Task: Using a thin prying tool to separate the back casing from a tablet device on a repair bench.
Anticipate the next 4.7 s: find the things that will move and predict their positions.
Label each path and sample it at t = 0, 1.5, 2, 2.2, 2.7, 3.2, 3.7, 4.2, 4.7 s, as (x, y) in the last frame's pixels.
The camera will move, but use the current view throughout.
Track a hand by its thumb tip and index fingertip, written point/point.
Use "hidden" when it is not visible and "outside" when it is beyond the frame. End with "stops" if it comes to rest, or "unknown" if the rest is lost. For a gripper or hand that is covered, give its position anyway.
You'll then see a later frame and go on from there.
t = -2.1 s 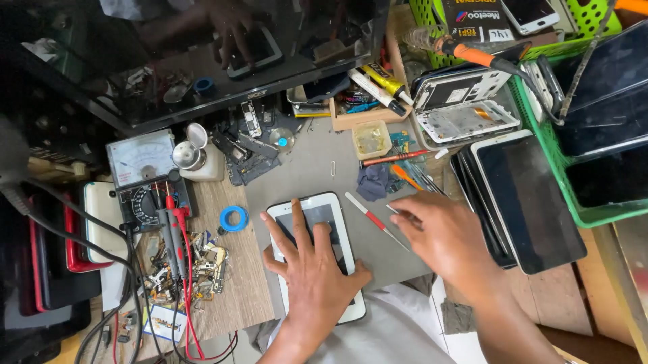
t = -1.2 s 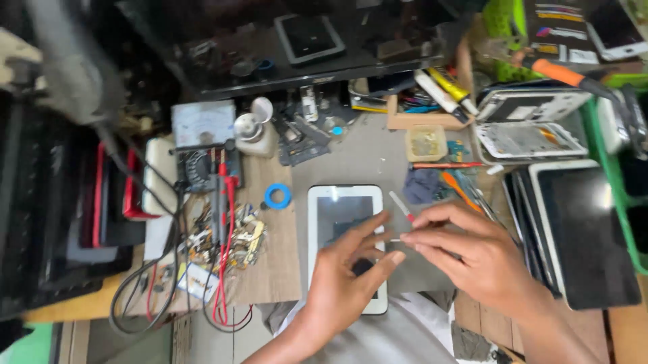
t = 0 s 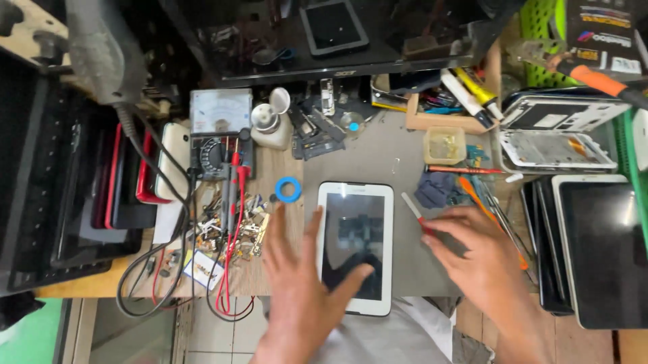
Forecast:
white tablet with dark back casing: (353, 248) (403, 216) (394, 229) (393, 230) (384, 234) (389, 237) (391, 233) (390, 252) (370, 256)
left hand: (370, 267)/(319, 208) (414, 257)/(358, 180) (397, 243)/(361, 172) (394, 246)/(360, 173) (390, 246)/(348, 176) (390, 242)/(362, 195) (391, 236)/(384, 210) (356, 251)/(357, 226) (356, 249)/(356, 225)
right hand: (427, 237)/(425, 225) (425, 263)/(436, 214) (422, 285)/(432, 230) (420, 285)/(427, 227) (408, 297)/(410, 236) (418, 300)/(427, 244) (439, 287)/(441, 239) (452, 314)/(445, 271) (425, 325)/(407, 289)

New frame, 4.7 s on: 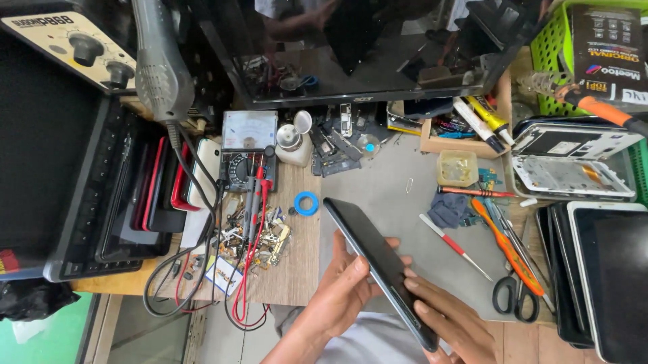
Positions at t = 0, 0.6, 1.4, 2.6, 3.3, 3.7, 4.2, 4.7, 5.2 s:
white tablet with dark back casing: (380, 268) (366, 239) (345, 226) (365, 235) (374, 247) (394, 249) (380, 252) (390, 251) (389, 253)
left hand: (365, 259)/(367, 238) (392, 299)/(339, 182) (390, 281)/(322, 178) (381, 240)/(345, 219) (363, 269)/(333, 222) (384, 251)/(315, 186) (380, 257)/(318, 219) (423, 276)/(430, 265) (420, 276)/(429, 266)
right hand: (430, 334)/(413, 298) (400, 317)/(394, 267) (371, 296)/(371, 249) (419, 326)/(449, 250) (421, 302)/(428, 273) (453, 310)/(449, 288) (459, 295)/(428, 269) (529, 238)/(530, 212) (533, 245)/(515, 233)

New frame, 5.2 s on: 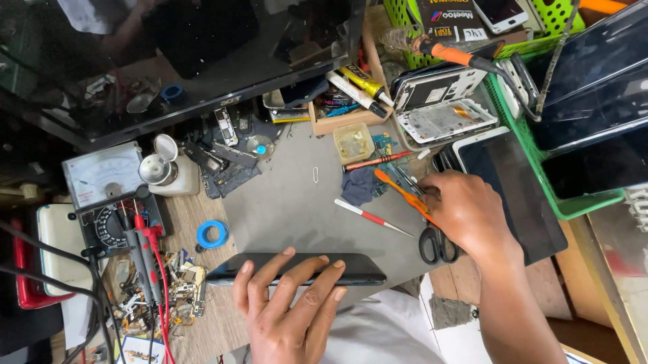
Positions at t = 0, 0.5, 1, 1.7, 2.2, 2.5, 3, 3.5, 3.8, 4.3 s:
white tablet with dark back casing: (298, 270) (297, 269) (297, 274) (298, 273) (292, 275) (293, 274) (290, 273) (287, 272) (285, 271) (290, 276)
thin metal prying tool: hidden hidden (413, 184) (494, 176) (459, 252) (472, 257) (480, 276) (417, 313) (432, 300) (428, 299)
left hand: (335, 282)/(342, 266) (334, 280)/(342, 264) (339, 284)/(333, 261) (341, 286)/(336, 265) (339, 281)/(332, 263) (342, 279)/(331, 262) (345, 280)/(331, 263) (342, 276)/(328, 261) (341, 276)/(327, 261) (312, 280)/(276, 244)
right hand: (434, 196)/(419, 188) (436, 189)/(420, 192) (429, 200)/(424, 188) (495, 181)/(491, 170) (410, 265)/(451, 241) (415, 266)/(454, 254) (420, 288)/(381, 265) (409, 323)/(373, 291) (400, 313)/(384, 285) (399, 299)/(389, 285)

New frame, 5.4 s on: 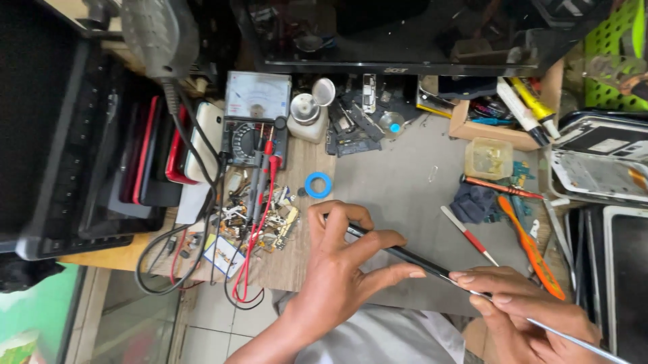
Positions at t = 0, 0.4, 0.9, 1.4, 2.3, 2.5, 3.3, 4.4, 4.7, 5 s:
white tablet with dark back casing: (397, 252) (394, 248) (384, 240) (388, 250) (377, 248) (375, 247) (372, 244) (371, 242) (376, 249) (370, 247)
thin metal prying tool: (537, 324) (469, 321) (476, 335) (525, 329) (522, 329) (462, 338) (516, 319) (476, 327) (540, 308) (513, 287)
left hand: (419, 273)/(403, 242) (419, 270)/(404, 238) (398, 259)/(381, 218) (396, 266)/(375, 233) (398, 271)/(376, 238) (399, 270)/(375, 237) (397, 268)/(376, 234) (398, 263)/(377, 230) (389, 259)/(349, 200) (386, 253)/(348, 217)
right hand: (482, 305)/(486, 292) (458, 324)/(457, 303) (448, 309)/(457, 311) (497, 335)/(492, 303) (453, 296)/(462, 291) (447, 325)/(426, 294) (449, 291)/(456, 288) (430, 292)/(419, 282) (453, 281)/(471, 281) (421, 265)/(427, 261)

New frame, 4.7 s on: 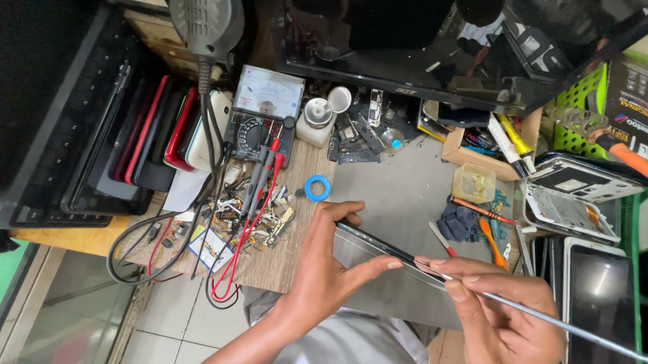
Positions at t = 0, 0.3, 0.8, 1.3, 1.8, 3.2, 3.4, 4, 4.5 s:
white tablet with dark back casing: (385, 253) (378, 251) (403, 261) (401, 263) (396, 263) (429, 257) (433, 250) (413, 248) (418, 253)
thin metal prying tool: (537, 314) (515, 294) (554, 333) (554, 342) (447, 329) (560, 358) (592, 363) (506, 348) (500, 347)
left hand: (394, 264)/(361, 204) (391, 258)/(355, 220) (436, 288)/(401, 237) (432, 285)/(399, 242) (428, 272)/(407, 249) (485, 289)/(443, 251) (484, 293)/(444, 244) (463, 292)/(421, 243) (475, 290)/(426, 248)
right hand: (457, 288)/(474, 287) (429, 270)/(436, 267) (465, 290)/(472, 295) (465, 299)/(479, 295) (433, 316)/(429, 277) (524, 328)/(542, 330) (528, 326)/(554, 325) (469, 316)/(445, 277) (469, 332)/(504, 333)

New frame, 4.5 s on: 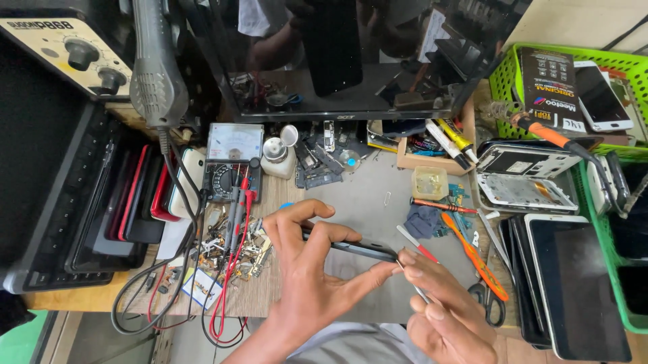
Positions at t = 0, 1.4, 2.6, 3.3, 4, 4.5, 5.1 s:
white tablet with dark back casing: (348, 246) (355, 259) (364, 260) (361, 262) (366, 260) (358, 247) (336, 227)
thin metal prying tool: (437, 315) (474, 332) (470, 337) (479, 332) (542, 305) (472, 335) (563, 252)
left hand: (399, 267)/(355, 240) (395, 274)/(360, 257) (408, 277)/(366, 258) (405, 279)/(366, 261) (405, 275)/(368, 257) (408, 268)/(363, 245) (387, 247)/(342, 222)
right hand: (418, 310)/(431, 299) (443, 321)/(448, 310) (437, 331)/(446, 310) (433, 329)/(442, 307) (451, 295)/(463, 287) (429, 314)/(441, 299) (503, 242)/(504, 233)

